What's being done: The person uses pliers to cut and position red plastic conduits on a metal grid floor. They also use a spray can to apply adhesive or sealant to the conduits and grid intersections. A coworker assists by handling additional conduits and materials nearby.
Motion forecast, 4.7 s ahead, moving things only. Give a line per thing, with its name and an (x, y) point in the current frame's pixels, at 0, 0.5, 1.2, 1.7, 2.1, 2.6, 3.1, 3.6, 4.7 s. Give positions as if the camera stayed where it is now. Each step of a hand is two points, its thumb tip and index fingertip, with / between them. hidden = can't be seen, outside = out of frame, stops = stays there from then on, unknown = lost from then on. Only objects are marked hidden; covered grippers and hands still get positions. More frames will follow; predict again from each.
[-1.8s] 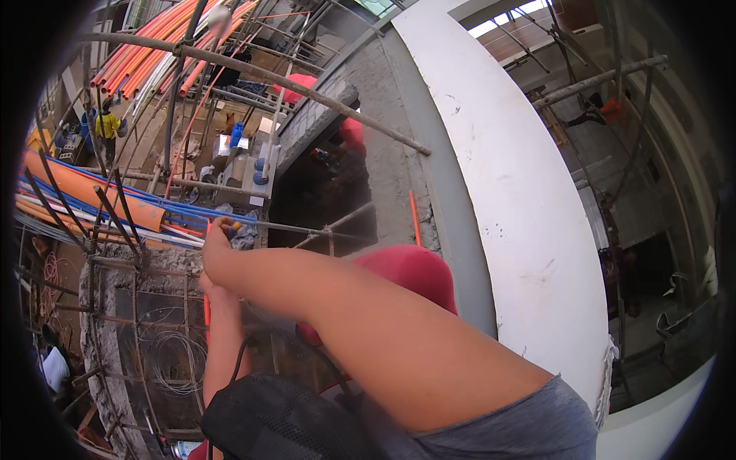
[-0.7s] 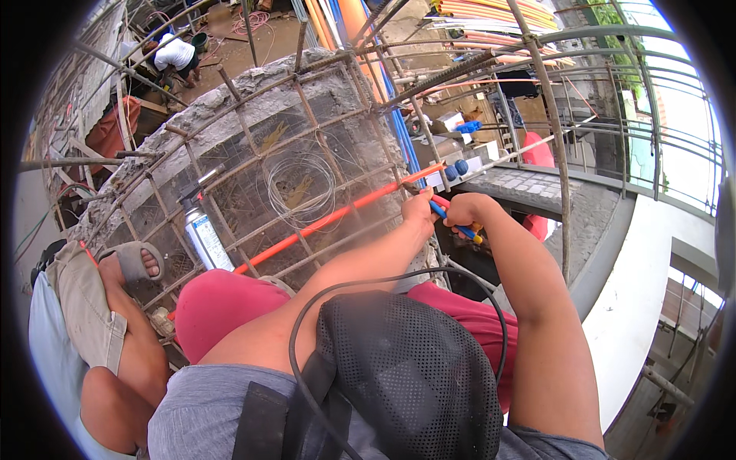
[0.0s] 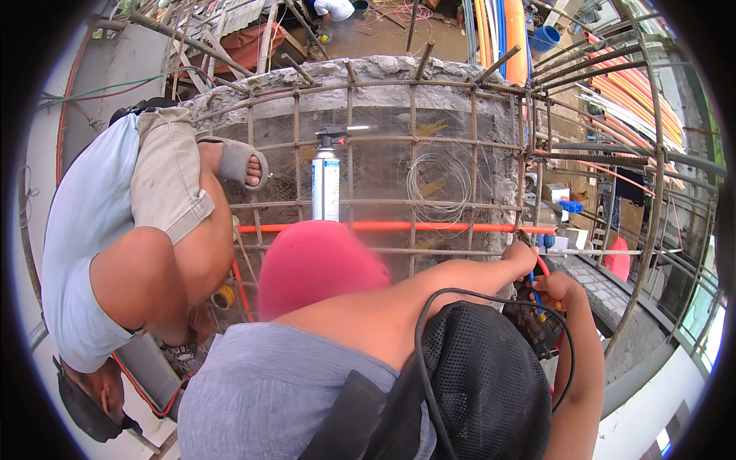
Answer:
red and blue handled pliers: (537, 267) (527, 278) (417, 252) (423, 261) stops
gas canister with torch head: (327, 182) (329, 186) (323, 151) (340, 148) (339, 149) (344, 146) (329, 145) (323, 149) (339, 171)
left hand: (536, 253)/(529, 263) (352, 158)/(318, 143) (343, 160)/(308, 142) (358, 163)/(331, 134) (363, 167)/(339, 139) (369, 166)/(344, 134) (361, 160)/(339, 129) (367, 163)/(348, 125) (364, 181)/(352, 147)
right hand: (534, 284)/(532, 288) (526, 305)/(522, 304) (423, 261)/(439, 243) (343, 97)/(360, 114) (360, 89)/(365, 111) (376, 86)/(372, 93) (373, 82)/(361, 90) (397, 79)/(377, 85) (393, 109)/(392, 119)

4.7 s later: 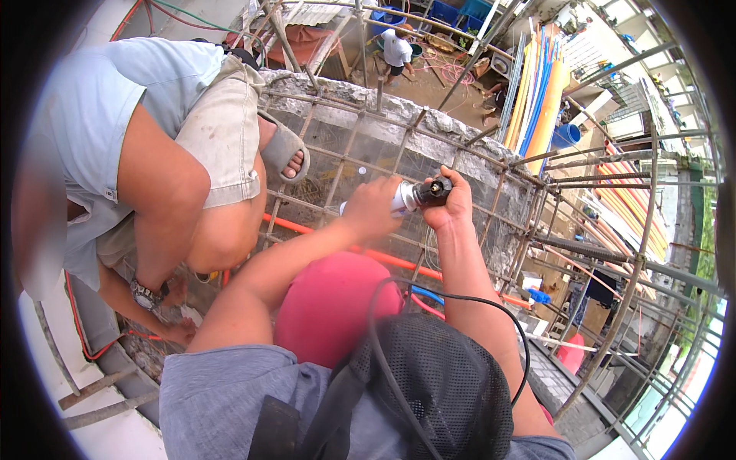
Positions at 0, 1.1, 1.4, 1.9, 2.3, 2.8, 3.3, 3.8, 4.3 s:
gas canister with torch head: (399, 199) (399, 198) (397, 198) (407, 191) (172, 315) stops
left hand: (398, 215)/(400, 182) (410, 218)/(419, 186) (402, 211)/(402, 184) (410, 203)/(405, 188) (368, 162)/(344, 145) (357, 190)/(359, 161) (363, 196)/(358, 179) (453, 168)/(430, 180) (570, 254)/(547, 239)
right hand: (445, 165)/(440, 173) (446, 175)/(441, 185) (429, 186)/(430, 188) (421, 178)/(419, 184) (450, 170)/(441, 179) (445, 243)/(445, 264) (486, 294)/(491, 305) (536, 290)/(538, 295) (517, 277)/(516, 272)

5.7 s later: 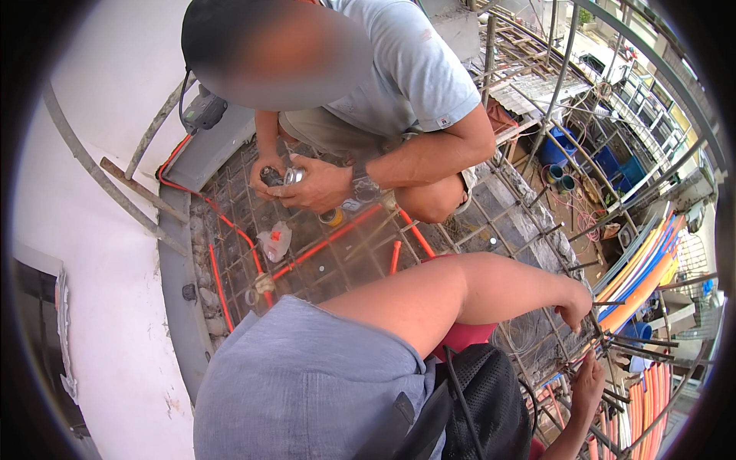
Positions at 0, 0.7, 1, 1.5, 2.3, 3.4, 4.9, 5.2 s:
left hand: (574, 331)/(567, 316) (576, 329)/(569, 313) (573, 324)/(565, 312) (575, 330)/(568, 313) (574, 329)/(565, 313) (558, 332)/(553, 322) (561, 342)/(560, 331) (563, 343)/(561, 332)
right hand: (590, 352)/(576, 375) (567, 365)/(559, 370) (564, 367)/(557, 370) (562, 371)/(556, 374) (559, 371)/(554, 376) (502, 409)/(512, 408) (514, 391)/(512, 405) (506, 405)/(505, 407)

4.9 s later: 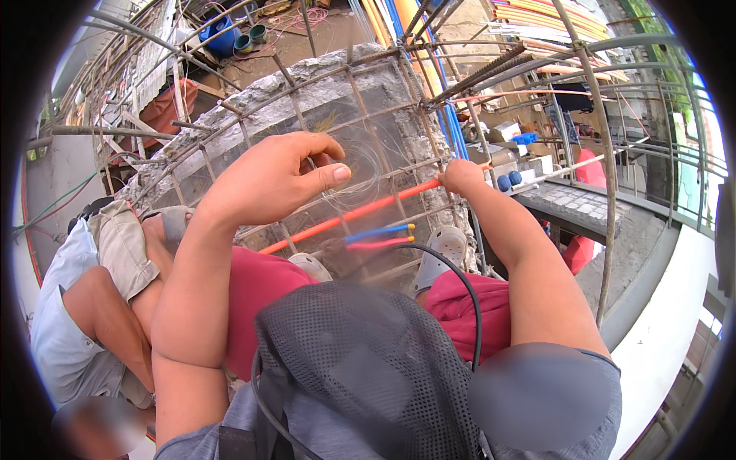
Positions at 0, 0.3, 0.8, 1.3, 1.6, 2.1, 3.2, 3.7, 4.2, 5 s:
red and blue handled pliers: (368, 239) (368, 239) (368, 239) (368, 239) (368, 239) (368, 239) (368, 239) (408, 247) (505, 221) (504, 210)
left hand: (344, 173)/(334, 159) (350, 167)/(338, 155) (385, 183)/(372, 161) (356, 184)/(343, 163) (348, 185)/(336, 167) (359, 189)/(345, 167) (355, 197)/(338, 173) (247, 166)/(258, 166) (283, 222)/(289, 221) (326, 228)/(317, 229)
right hand: (435, 176)/(453, 180) (450, 192)/(453, 191) (425, 187)/(434, 188) (439, 187)/(456, 194) (439, 190)/(454, 190) (438, 174)/(455, 184) (391, 237)/(383, 225) (449, 250)/(438, 229) (534, 244)/(532, 245) (531, 235)/(535, 234)

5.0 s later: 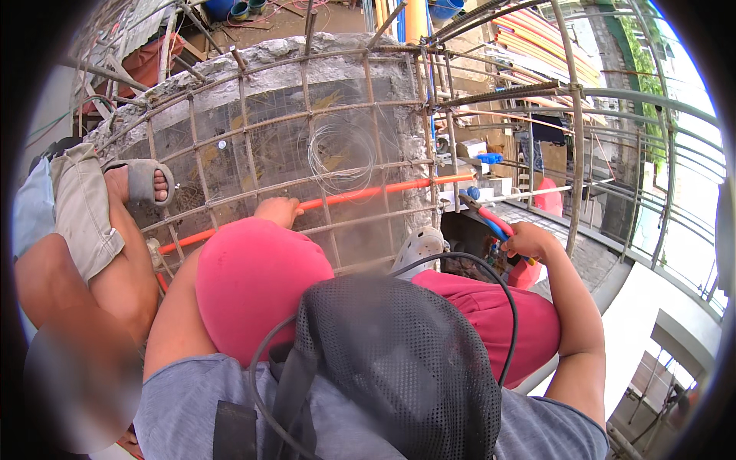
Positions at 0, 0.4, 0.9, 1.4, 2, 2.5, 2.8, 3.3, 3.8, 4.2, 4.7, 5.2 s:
red and blue handled pliers: (491, 221) (477, 213) (463, 200) (460, 207) (456, 212) (483, 226) (467, 222) (464, 257) (462, 281) hidden hidden hidden
coil of thin metal wire: (342, 158) (342, 158) (342, 158) (342, 158) (342, 158) (342, 158) (342, 158) (342, 158) (385, 155) outside outside outside
left hand: (302, 211)/(292, 211) (301, 212)/(293, 212) (301, 212)/(293, 211) (301, 212)/(293, 212) (301, 210)/(293, 205) (296, 215)/(288, 214) (296, 214)/(289, 215) (346, 212)/(347, 178) (420, 196)/(420, 186) outside outside outside
right hand: (510, 248)/(511, 248) (498, 234)/(498, 230) (490, 219)/(487, 217) (482, 239)/(482, 239) (466, 238)/(463, 234) (520, 245)/(507, 236) (514, 257)/(490, 230) (492, 267)/(486, 260) (458, 310)/(458, 304) (552, 334)/(550, 320) (627, 361)/(619, 338) unknown

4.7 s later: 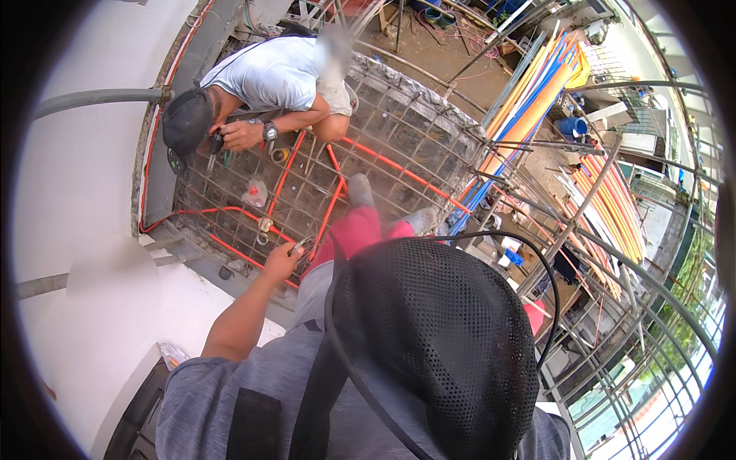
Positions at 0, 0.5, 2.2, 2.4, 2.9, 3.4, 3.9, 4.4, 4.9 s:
red and blue handled pliers: hidden hidden (484, 212) (386, 209) (326, 221) (383, 228) (438, 206) (430, 233) (411, 199)
coil of thin metal wire: (301, 247) (260, 259) (261, 307) (256, 318) (286, 323) (334, 319) (359, 252) (293, 249) (309, 242)
left hand: (302, 250)/(299, 252) (267, 263)/(266, 270) (227, 321)/(244, 317) (224, 335)/(244, 332) (260, 341)/(281, 344) (311, 329)/(327, 336) (336, 251)/(342, 264) (274, 237)/(283, 247) (289, 233)/(297, 241)
right hand: (471, 267)/(474, 265) (478, 242)/(480, 236) (467, 231)/(464, 226) (375, 232)/(376, 219) (318, 245)/(322, 238) (382, 238)/(383, 222) (425, 218)/(427, 217) (412, 234)/(417, 232) (398, 212)/(403, 209)

